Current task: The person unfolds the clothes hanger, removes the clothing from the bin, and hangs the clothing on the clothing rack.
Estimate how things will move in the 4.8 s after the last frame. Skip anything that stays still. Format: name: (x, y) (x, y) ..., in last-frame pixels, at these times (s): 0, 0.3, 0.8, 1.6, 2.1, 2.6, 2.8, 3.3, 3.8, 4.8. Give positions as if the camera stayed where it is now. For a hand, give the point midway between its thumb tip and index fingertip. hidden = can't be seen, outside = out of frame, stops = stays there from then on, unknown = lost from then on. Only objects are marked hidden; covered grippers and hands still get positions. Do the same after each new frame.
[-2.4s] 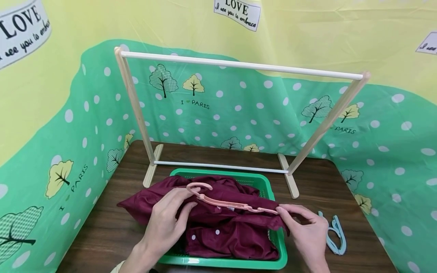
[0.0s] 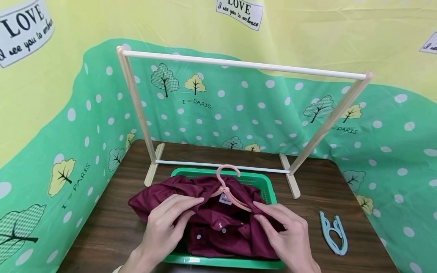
pink folding hanger: (225, 190) (228, 186) (222, 196) (226, 199) (229, 198) (234, 197) (234, 197) (230, 196) (233, 200) (231, 202)
left hand: (206, 206) (215, 216) (214, 203) (218, 206) (215, 212) (216, 213) (216, 211) (216, 207) (219, 209) (220, 211)
right hand: (262, 212) (265, 211) (262, 214) (248, 216) (251, 215) (257, 216) (259, 218) (256, 222) (255, 220) (255, 224)

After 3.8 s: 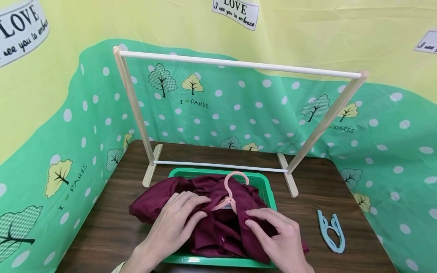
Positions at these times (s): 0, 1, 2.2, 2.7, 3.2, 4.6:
maroon button-up shirt: (216, 220) (215, 220) (214, 219) (214, 219) (213, 217) (204, 192)
pink folding hanger: (230, 199) (229, 201) (233, 205) (233, 206) (230, 201) (190, 132)
left hand: (216, 208) (217, 211) (195, 214) (191, 214) (189, 211) (159, 160)
right hand: (253, 219) (252, 223) (256, 224) (257, 224) (268, 217) (291, 242)

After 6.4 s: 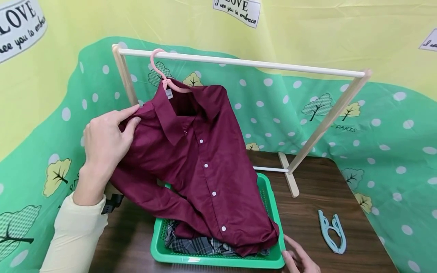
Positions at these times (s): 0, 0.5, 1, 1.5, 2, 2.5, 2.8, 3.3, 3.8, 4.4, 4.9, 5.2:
maroon button-up shirt: (198, 164) (196, 163) (196, 163) (196, 163) (196, 163) (196, 163) (195, 162) (190, 156) (188, 148) (186, 141) (183, 136) (179, 133)
left hand: (142, 110) (129, 122) (180, 183) (208, 217) (213, 226) (220, 223) (216, 210) (204, 176) (194, 155) (195, 144) (192, 152) (185, 146)

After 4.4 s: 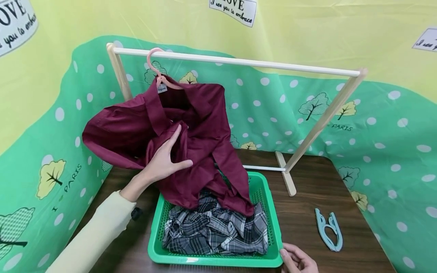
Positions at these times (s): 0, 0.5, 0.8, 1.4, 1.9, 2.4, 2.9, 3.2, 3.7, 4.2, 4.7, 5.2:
maroon button-up shirt: (183, 140) (180, 135) (175, 133) (175, 135) (175, 136) (175, 136) (175, 136) (174, 136) (171, 135) (169, 135) (163, 135) (163, 135)
left hand: (192, 143) (189, 152) (182, 146) (185, 159) (223, 188) (236, 213) (230, 186) (222, 170) (206, 171) (190, 163) (187, 162) (196, 164)

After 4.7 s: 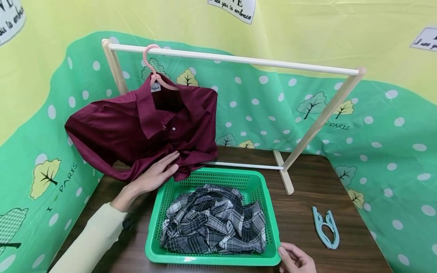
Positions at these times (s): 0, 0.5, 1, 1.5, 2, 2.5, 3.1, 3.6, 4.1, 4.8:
left hand: (185, 161) (194, 163) (194, 166) (184, 155) (180, 159) (178, 163) (178, 192) (180, 196) (176, 195) (172, 196)
right hand: (285, 247) (285, 247) (284, 246) (285, 247) (285, 247) (285, 247) (285, 247) (285, 246) (285, 246) (295, 241)

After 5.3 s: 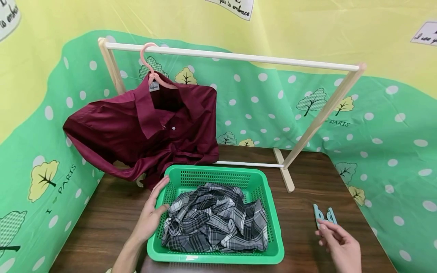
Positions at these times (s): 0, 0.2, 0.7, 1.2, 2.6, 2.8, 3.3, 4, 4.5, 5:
light blue folding hanger: (326, 219) (326, 219) (326, 219) (325, 224) (324, 226) (325, 223) (318, 212) (281, 214) (258, 215) (243, 218)
left hand: (174, 193) (175, 193) (174, 193) (175, 193) (175, 193) (175, 193) (176, 190) (191, 197) (221, 201) (234, 197)
right hand: (326, 224) (338, 219) (347, 217) (344, 224) (340, 225) (340, 222) (333, 213) (295, 211) (272, 211) (256, 215)

